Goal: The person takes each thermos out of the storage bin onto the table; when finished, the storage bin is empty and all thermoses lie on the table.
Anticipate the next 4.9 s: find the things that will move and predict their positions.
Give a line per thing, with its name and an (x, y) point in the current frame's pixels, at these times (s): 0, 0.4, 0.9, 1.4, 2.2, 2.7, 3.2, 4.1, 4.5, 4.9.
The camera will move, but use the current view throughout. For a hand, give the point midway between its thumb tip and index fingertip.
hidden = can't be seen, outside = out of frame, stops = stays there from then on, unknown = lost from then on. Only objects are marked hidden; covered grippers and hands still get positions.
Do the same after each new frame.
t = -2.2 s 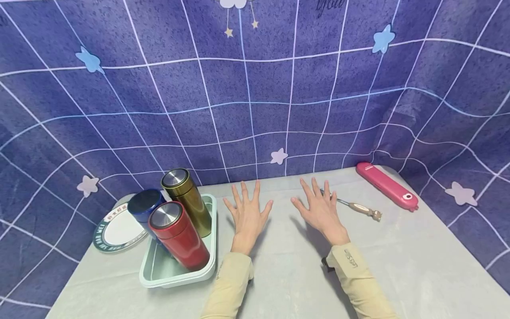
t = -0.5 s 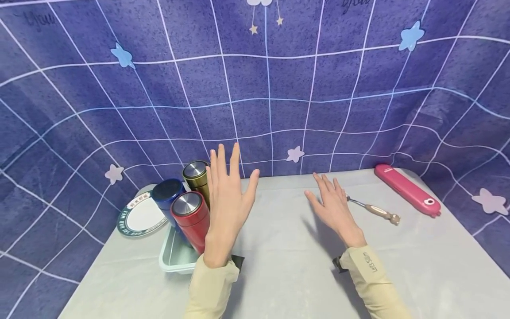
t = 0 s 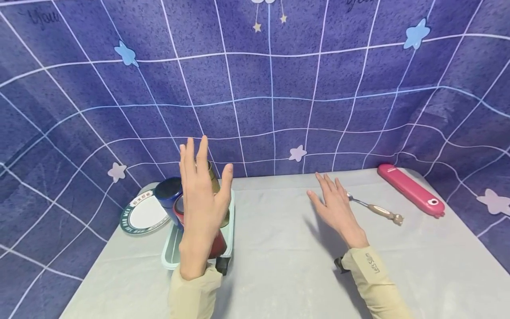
left hand: (212, 152) (190, 159) (161, 169) (142, 181) (151, 210) (161, 228) (165, 235) stops
right hand: (308, 182) (309, 182) (310, 181) (311, 180) (311, 180) (311, 179) (305, 179) (244, 198) (218, 209) (201, 213)

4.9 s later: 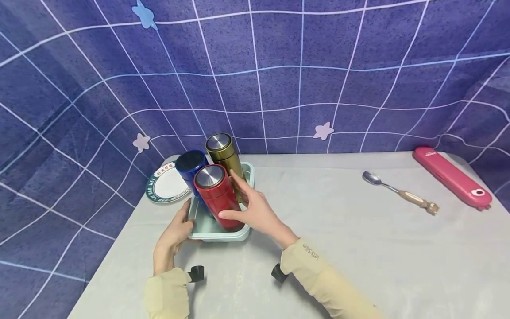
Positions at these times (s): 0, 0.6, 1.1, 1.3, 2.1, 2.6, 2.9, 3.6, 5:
red thermos: (218, 198) (219, 198) (227, 188) (242, 180) (336, 163) (371, 171) (376, 176) stops
right hand: (221, 192) (214, 197) (221, 186) (234, 179) (324, 161) (358, 165) (367, 169) (368, 165) (290, 125)

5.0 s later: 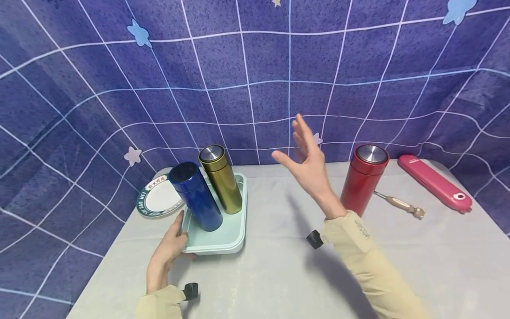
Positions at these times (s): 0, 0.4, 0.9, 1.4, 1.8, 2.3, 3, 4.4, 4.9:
gold thermos: (222, 180) (222, 180) (222, 180) (220, 179) (224, 179) (230, 164) (272, 155) (311, 171) (311, 171)
right hand: (281, 135) (250, 152) (229, 165) (217, 173) (219, 172) (226, 158) (267, 152) (305, 164) (307, 164)

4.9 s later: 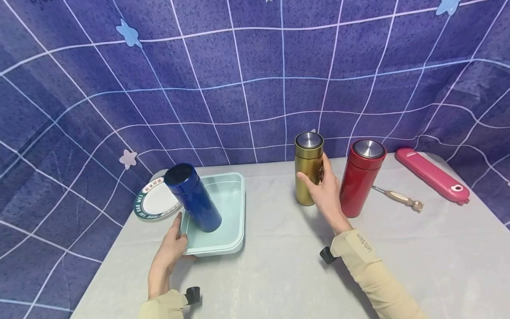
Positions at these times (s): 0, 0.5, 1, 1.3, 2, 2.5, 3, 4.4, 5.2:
blue thermos: (193, 197) (193, 197) (193, 197) (193, 197) (193, 197) (193, 197) (191, 196) (198, 190) (253, 159)
right hand: (304, 161) (306, 149) (305, 128) (296, 123) (227, 155) (195, 172) (182, 182) (186, 181) (243, 152)

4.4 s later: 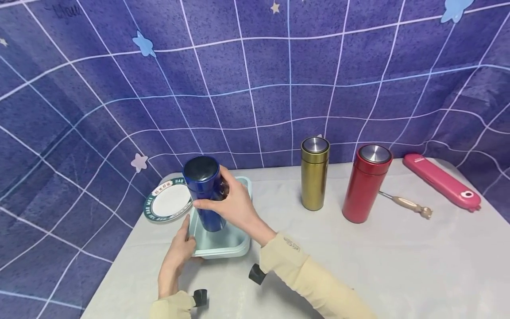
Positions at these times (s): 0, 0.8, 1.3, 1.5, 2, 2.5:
blue thermos: (206, 192) (260, 162) (278, 178) (278, 184) (277, 189) (274, 190)
right hand: (195, 184) (251, 155) (268, 169) (268, 174) (267, 179) (265, 179)

